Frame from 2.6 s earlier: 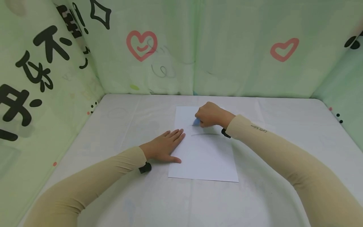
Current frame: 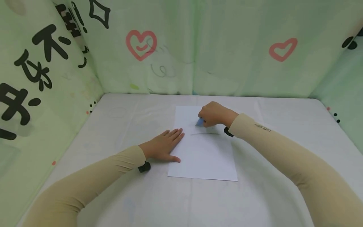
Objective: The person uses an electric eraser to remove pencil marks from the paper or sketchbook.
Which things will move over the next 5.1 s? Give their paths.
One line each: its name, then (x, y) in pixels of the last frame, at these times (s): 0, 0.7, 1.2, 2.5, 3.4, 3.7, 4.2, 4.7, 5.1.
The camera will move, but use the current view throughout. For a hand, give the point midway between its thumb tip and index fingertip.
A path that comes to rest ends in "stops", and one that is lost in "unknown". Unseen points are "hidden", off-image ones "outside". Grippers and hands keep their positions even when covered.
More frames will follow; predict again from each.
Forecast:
blue electric eraser: (200, 122) (209, 121) (212, 121) (216, 120) (211, 114) (215, 114) (223, 128) (227, 133) (226, 133)
right hand: (211, 121) (220, 120) (222, 120) (226, 120) (221, 116) (224, 117) (231, 128) (238, 133) (237, 132)

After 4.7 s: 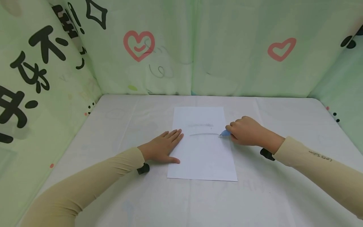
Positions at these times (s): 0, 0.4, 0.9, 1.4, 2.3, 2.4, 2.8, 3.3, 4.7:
blue electric eraser: (226, 133) (225, 133) (225, 134) (223, 132) (222, 132) (223, 132) (223, 132) (222, 131) (218, 130)

